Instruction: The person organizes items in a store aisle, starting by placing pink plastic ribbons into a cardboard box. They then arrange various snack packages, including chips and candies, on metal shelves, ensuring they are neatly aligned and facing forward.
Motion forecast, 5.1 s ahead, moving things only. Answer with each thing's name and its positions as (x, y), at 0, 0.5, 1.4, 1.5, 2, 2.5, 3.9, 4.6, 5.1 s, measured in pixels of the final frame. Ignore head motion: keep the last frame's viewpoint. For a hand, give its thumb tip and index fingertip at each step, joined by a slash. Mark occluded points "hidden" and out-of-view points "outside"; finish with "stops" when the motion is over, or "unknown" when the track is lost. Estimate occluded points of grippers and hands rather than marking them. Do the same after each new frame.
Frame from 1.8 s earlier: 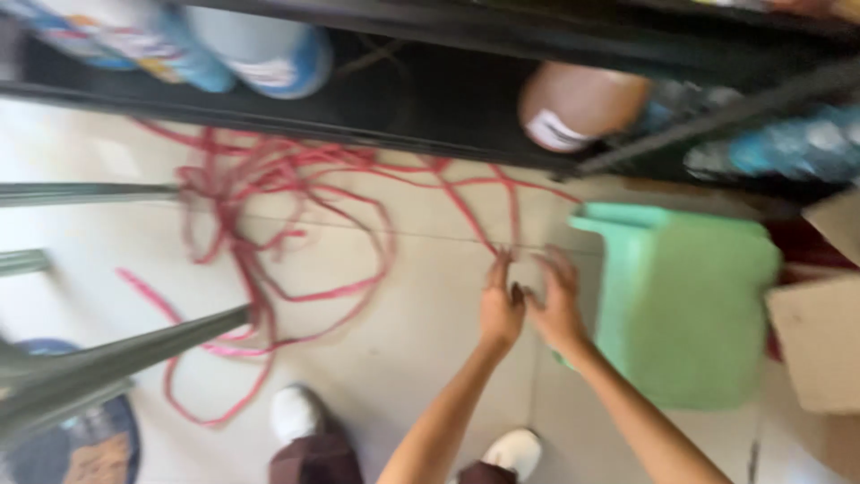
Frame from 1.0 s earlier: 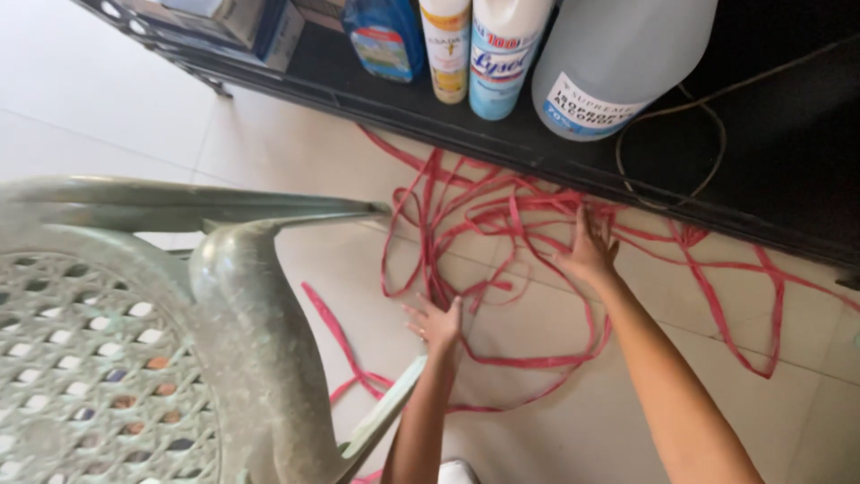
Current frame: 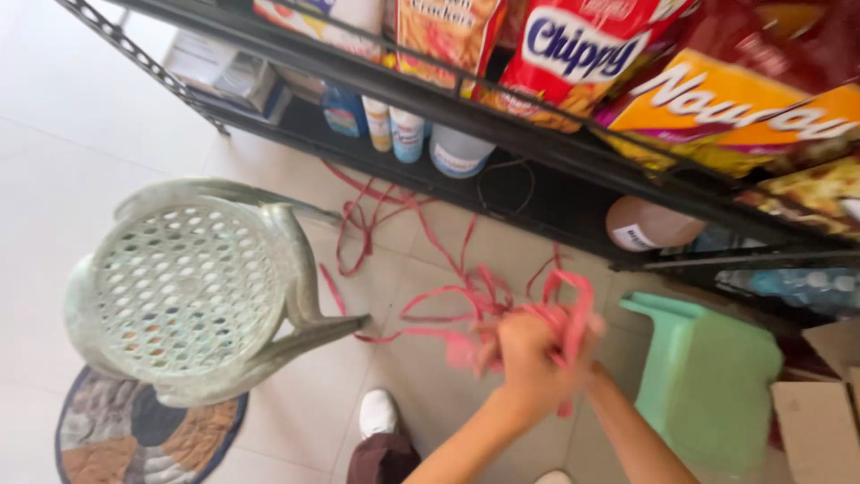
bunch of pink plastic ribbons: (517, 329) (401, 331) (306, 348) (277, 343) (30, 205) (216, 126) (209, 137) outside hidden
left hand: (591, 328)/(566, 341) (232, 163)/(268, 159) (288, 358)/(356, 358) (267, 387)/(304, 341) outside (284, 208)/(290, 192) (254, 178)/(241, 163) (123, 70)/(102, 3) unknown
right hand: (566, 330)/(513, 334) outside/(502, 361) (420, 213)/(419, 206) (444, 202)/(421, 188) (359, 428)/outside (377, 211)/(370, 194) (397, 223)/(387, 192) (354, 68)/(353, 45) unknown

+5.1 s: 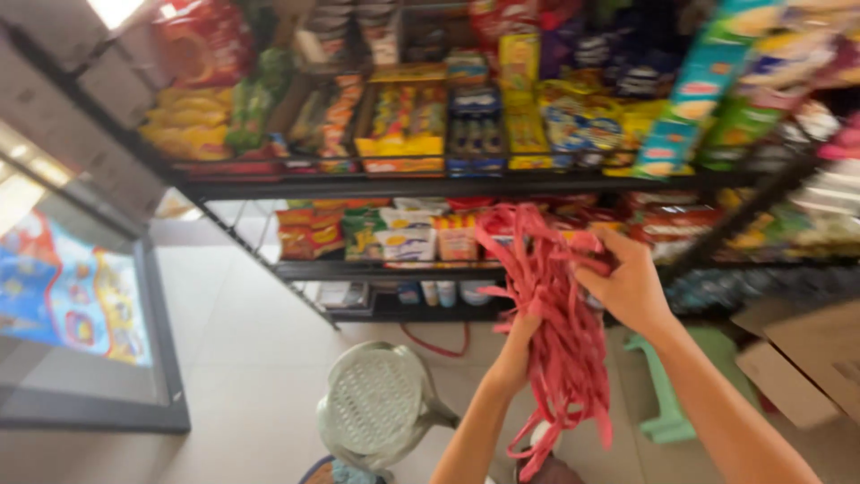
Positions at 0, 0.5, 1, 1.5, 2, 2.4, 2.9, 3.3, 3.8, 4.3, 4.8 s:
bunch of pink plastic ribbons: (551, 309) (846, 342) (826, 268) (685, 158) outside outside outside outside outside outside outside
left hand: (545, 304)/(577, 302) (856, 319)/outside outside (758, 113)/(737, 106) outside outside outside outside outside outside outside
right hand: (572, 268)/(572, 242) outside (820, 387)/(761, 420) outside/(857, 420) outside outside outside outside outside outside outside

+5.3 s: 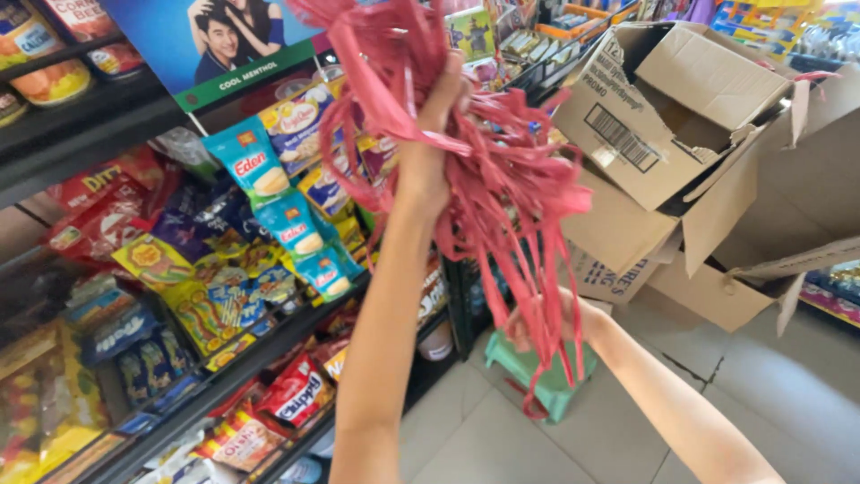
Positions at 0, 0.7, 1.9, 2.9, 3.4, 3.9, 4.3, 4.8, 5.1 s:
bunch of pink plastic ribbons: (464, 148) (575, 252) (422, 162) (744, 126) (778, 19) outside (759, 101) (788, 74) (741, 130)
small open cardboard box: (719, 75) (719, 75) (719, 75) (719, 75) (719, 75) (719, 75) (774, 58) (792, 47) (801, 45)
left hand: (458, 73)/(459, 73) (616, 308)/(615, 279) (454, 195)/(447, 186) (729, 202)/(739, 163) (786, 70)/(780, 59) (787, 22)/outside (753, 79)/(756, 61) (758, 66)/(748, 58) (763, 56)/(759, 48)
right hand: (530, 299)/(512, 321) (603, 103)/(570, 134) (592, 225)/(580, 206) (763, 113)/(769, 93) (821, 38)/(829, 20) (775, 33)/(792, 4) (729, 107)/(705, 97) outside/(822, 99) (714, 136)/(685, 124)

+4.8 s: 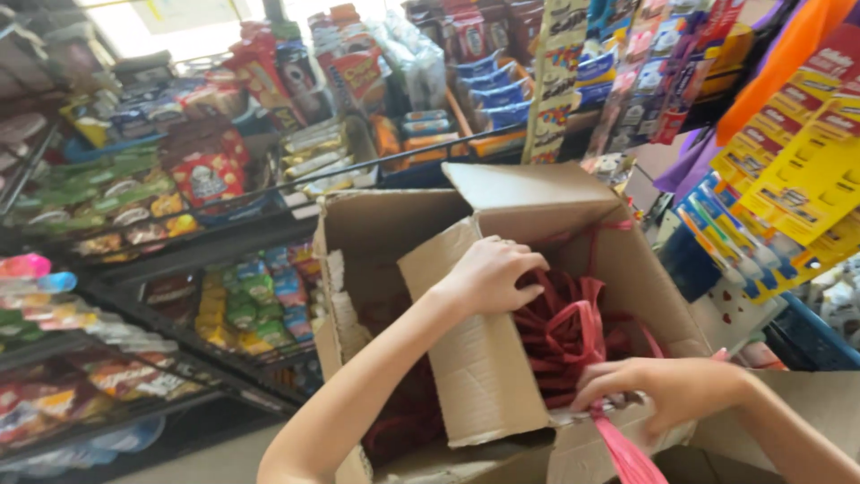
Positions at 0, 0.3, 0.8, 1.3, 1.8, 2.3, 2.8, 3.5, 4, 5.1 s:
bunch of pink plastic ribbons: (571, 336) (593, 354) (595, 350) (595, 350) (595, 350) (595, 350) (595, 350) hidden hidden hidden
small open cardboard box: (558, 302) (554, 310) (546, 319) (555, 303) (576, 305) (584, 281) (527, 307) (287, 413) hidden hidden
left hand: (539, 294)/(540, 272) (544, 285)/(549, 268) (424, 351)/(418, 332) (436, 343)/(439, 337) (437, 269)/(423, 260) (544, 327)/(489, 247) (317, 354)/(306, 309) outside outside (239, 354)/(242, 328)
right hand: (639, 455)/(579, 414) (569, 337)/(535, 300) (520, 297)/(502, 277) (454, 319)/(452, 307) (493, 260)/(492, 237) (497, 256)/(482, 238) (442, 290)/(427, 281) outside/(140, 481) outside (258, 324)/(258, 316)

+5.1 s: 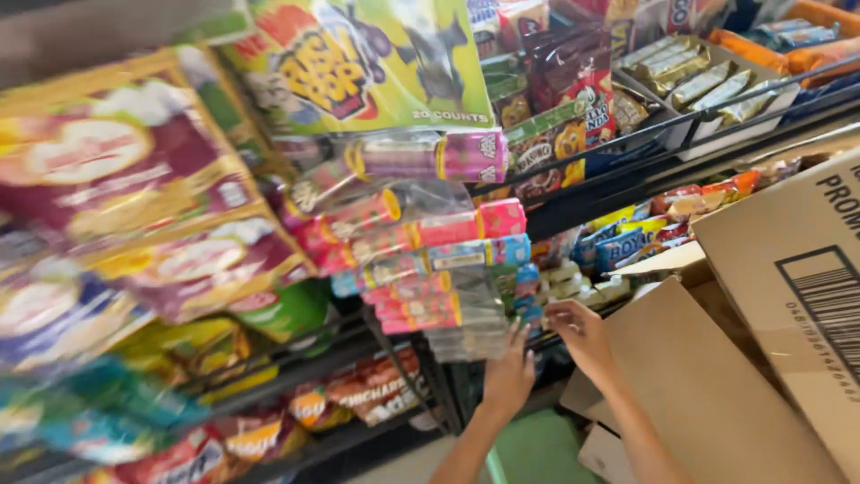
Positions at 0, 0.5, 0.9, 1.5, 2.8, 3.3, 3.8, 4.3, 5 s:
green Milo drink carton: hidden hidden hidden hidden (499, 329) (497, 345) (487, 358) (491, 357) (494, 344)
green Milo drink carton: hidden hidden hidden hidden (488, 290) (488, 296) (499, 325) (498, 340) (499, 353)
left hand: (530, 357)/(524, 329) (497, 307)/(492, 296) (482, 293)/(484, 281) (490, 305)/(486, 287) (510, 331)/(504, 320) (505, 346)/(493, 342) (494, 363)/(480, 371) (498, 361)/(484, 369) (501, 343)/(491, 348)
right hand: (552, 322)/(548, 313) (509, 267)/(509, 247) (505, 253)/(508, 237) (487, 261)/(488, 248) (504, 287)/(500, 275) (486, 297)/(491, 272) (507, 315)/(504, 296) (499, 327)/(497, 309) (497, 297)/(509, 276)

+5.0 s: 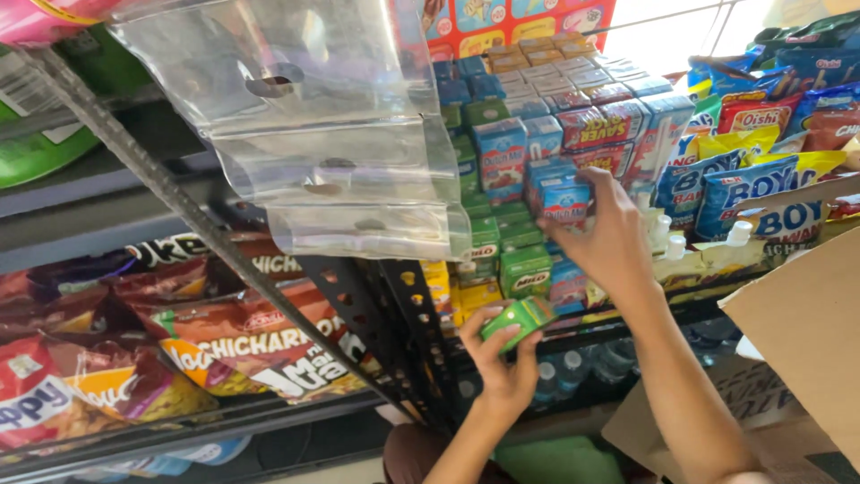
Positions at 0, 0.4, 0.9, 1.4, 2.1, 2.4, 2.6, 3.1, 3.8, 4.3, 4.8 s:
green Milo drink carton: (517, 323) (517, 322) (524, 303) (545, 193) (525, 167) (534, 192) (515, 252) (478, 256) (490, 267) stops
blue and pink Dutch Mill carton: (566, 206) (634, 169) (564, 202) (574, 198) (565, 203) (573, 198) (561, 201) (560, 204) (564, 187) stops
left hand: (536, 327)/(510, 329) (532, 328)/(507, 325) (542, 312)/(507, 308) (562, 175)/(566, 139) (531, 168)/(537, 134) (544, 224)/(565, 177) (510, 287)/(536, 240) (502, 262)/(509, 242) (548, 281)/(531, 252) (547, 282)/(532, 255) (549, 282)/(544, 260)
right hand: (543, 221)/(583, 171) (635, 181)/(658, 141) (550, 224)/(573, 159) (572, 219)/(579, 150) (566, 221)/(582, 150) (578, 222)/(579, 152) (565, 217)/(583, 152) (564, 221)/(582, 159) (553, 230)/(560, 177) (556, 228)/(562, 179) (568, 229)/(589, 175)

